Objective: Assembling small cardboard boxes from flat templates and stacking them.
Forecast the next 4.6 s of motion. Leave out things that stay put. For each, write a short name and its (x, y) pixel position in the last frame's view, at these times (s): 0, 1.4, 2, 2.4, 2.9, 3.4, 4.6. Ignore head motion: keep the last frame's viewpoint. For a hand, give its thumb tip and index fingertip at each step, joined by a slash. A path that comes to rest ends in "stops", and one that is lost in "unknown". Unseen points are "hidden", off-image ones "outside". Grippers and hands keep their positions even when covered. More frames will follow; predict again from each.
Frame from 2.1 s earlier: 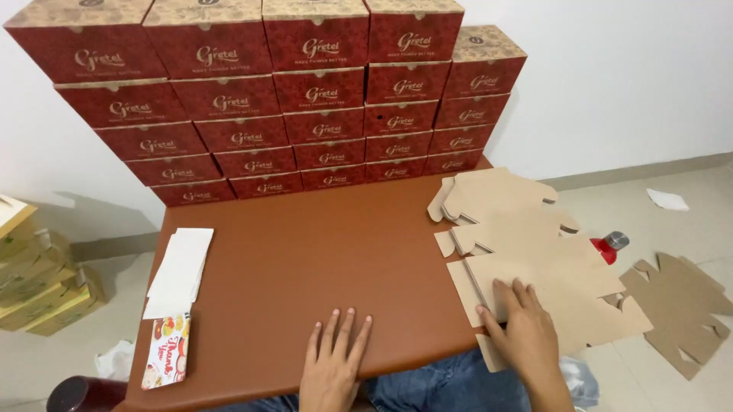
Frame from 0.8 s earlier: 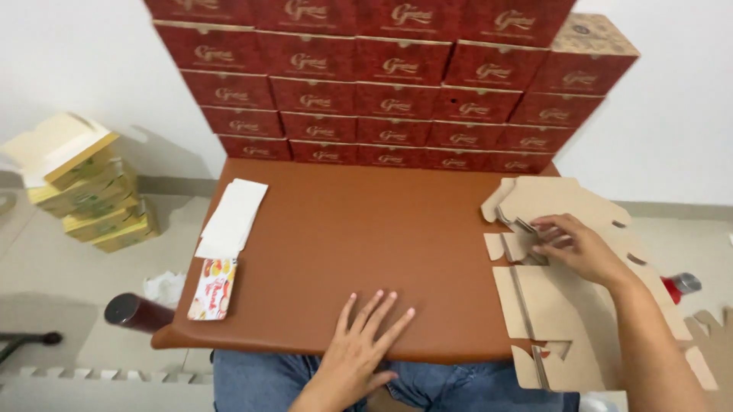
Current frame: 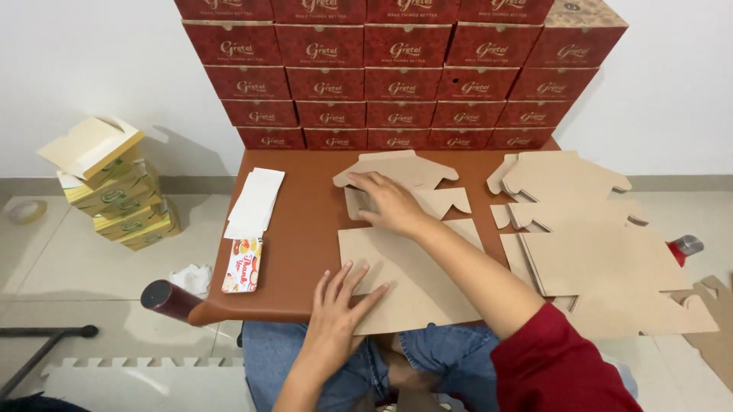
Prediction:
red and brown cardboard box template: (410, 257) (412, 248) (403, 260) (394, 242) (398, 239) (381, 251) (390, 247)
left hand: (356, 326)/(387, 283) (351, 277)/(356, 265) (339, 309)/(342, 302) (338, 254)/(325, 229) (328, 256)/(317, 228) (364, 265)/(329, 243) (431, 270)/(423, 255)
right hand: (363, 217)/(349, 176) (358, 323)/(362, 276) (473, 314)/(465, 296) (435, 271)/(457, 232) (342, 285)/(341, 252) (413, 290)/(420, 256) (451, 238)/(458, 241)

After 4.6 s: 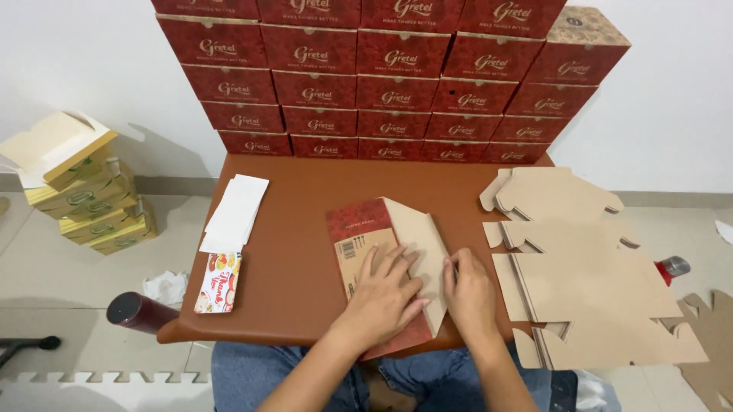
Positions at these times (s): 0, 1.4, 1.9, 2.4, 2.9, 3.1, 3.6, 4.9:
red and brown cardboard box template: (384, 272) (360, 273) (369, 245) (379, 246) (389, 262) (388, 261) (386, 262) (371, 258)
left hand: (427, 300)/(419, 282) (340, 313)/(323, 277) (374, 326)/(368, 303) (336, 285)/(327, 255) (340, 337)/(348, 329) (341, 344)/(345, 334) (372, 356)/(344, 335) (423, 320)/(396, 279)
right hand: (448, 263)/(455, 265) (336, 278)/(358, 215) (438, 195)/(429, 179) (422, 309)/(419, 260) (470, 344)/(457, 331) (475, 340)/(469, 322) (434, 339)/(422, 322) (421, 245)/(430, 222)

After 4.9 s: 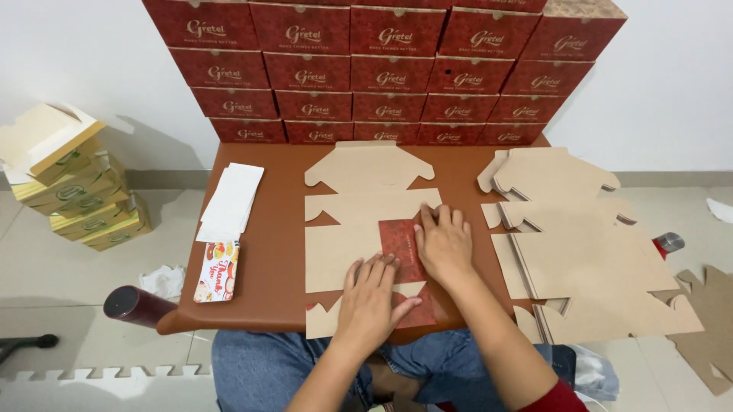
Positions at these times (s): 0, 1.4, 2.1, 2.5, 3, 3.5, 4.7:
left hand: (422, 298)/(394, 259) (416, 298)/(390, 262) (415, 296)/(390, 259) (414, 297)/(391, 259) (415, 298)/(390, 261) (378, 348)/(377, 288) (317, 289)/(318, 307)
right hand: (418, 226)/(427, 203) (410, 208)/(398, 204) (395, 193)/(427, 161) (389, 192)/(392, 166) (372, 180)/(390, 161) (409, 297)/(415, 255) (417, 315)/(416, 272)

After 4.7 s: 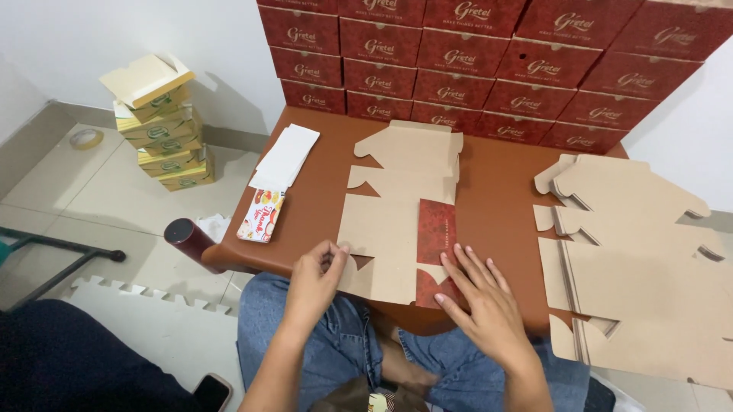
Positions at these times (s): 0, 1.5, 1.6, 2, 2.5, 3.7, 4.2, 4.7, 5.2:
red and brown cardboard box template: (403, 220) (403, 213) (403, 215) (413, 214) (414, 215) (418, 212) (417, 212) (418, 235) (430, 227)
left hand: (344, 249)/(342, 267) (352, 266)/(335, 248) (357, 267)/(345, 247) (385, 257)/(387, 235) (382, 212)/(341, 182) (399, 190)/(406, 159) (427, 172)/(415, 151) (391, 164)/(380, 150) (393, 238)/(405, 193)
right hand: (437, 298)/(445, 256) (433, 302)/(412, 269) (433, 302)/(411, 270) (425, 294)/(408, 275) (399, 278)/(400, 255) (399, 276)/(402, 256) (391, 285)/(401, 254) (446, 311)/(424, 283) (532, 304)/(541, 284)

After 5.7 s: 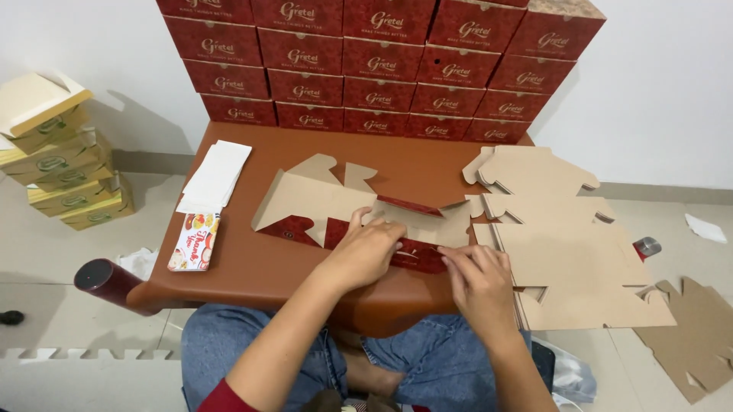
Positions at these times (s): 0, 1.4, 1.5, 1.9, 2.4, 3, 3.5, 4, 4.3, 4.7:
red and brown cardboard box template: (366, 217) (359, 220) (359, 220) (356, 221) (355, 221) (350, 222) (347, 223) (344, 226) (339, 230) (338, 233)
left hand: (394, 245)/(402, 240) (398, 253)/(404, 242) (399, 254)/(403, 243) (396, 254)/(401, 244) (398, 251)/(404, 249) (391, 248)/(402, 247) (392, 256)/(401, 251) (394, 269)/(408, 248) (386, 266)/(404, 253) (392, 276)/(401, 238)
right hand: (444, 257)/(440, 253) (424, 267)/(425, 270) (425, 264)/(423, 267) (425, 261)/(423, 264) (429, 256)/(429, 257) (417, 270)/(419, 262) (420, 261)/(415, 261) (414, 263)/(412, 263) (411, 265)/(417, 264) (416, 268)/(418, 271)

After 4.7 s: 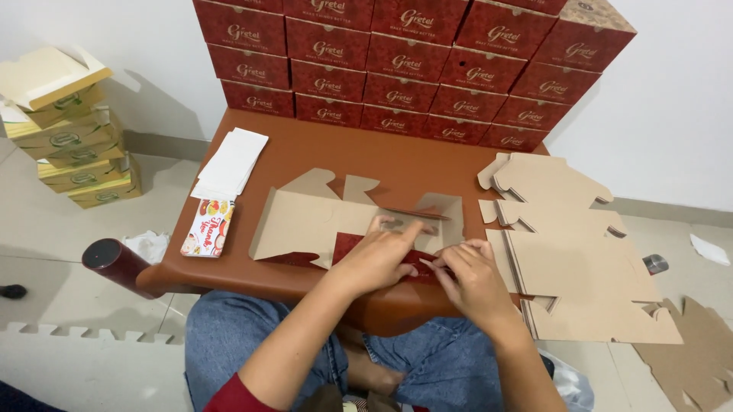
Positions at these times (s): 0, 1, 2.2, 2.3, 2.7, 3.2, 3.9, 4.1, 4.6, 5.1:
red and brown cardboard box template: (360, 225) (394, 208) (393, 212) (395, 213) (402, 214) (400, 216) (404, 222) stops
left hand: (411, 272)/(423, 234) (386, 256)/(393, 256) (361, 268)/(357, 268) (373, 267)/(370, 264) (372, 258)/(367, 262) (372, 257)/(366, 261) (362, 260)/(365, 241) (361, 252)/(371, 228) (359, 235)/(366, 234) (377, 256)/(387, 252)
right hand: (435, 265)/(438, 269) (476, 275)/(456, 263) (387, 256)/(390, 254) (392, 253)/(387, 260) (467, 246)/(444, 226) (419, 244)/(412, 248) (473, 229)/(447, 224) (448, 257)/(444, 236) (431, 277)/(430, 276) (433, 267)/(431, 264)

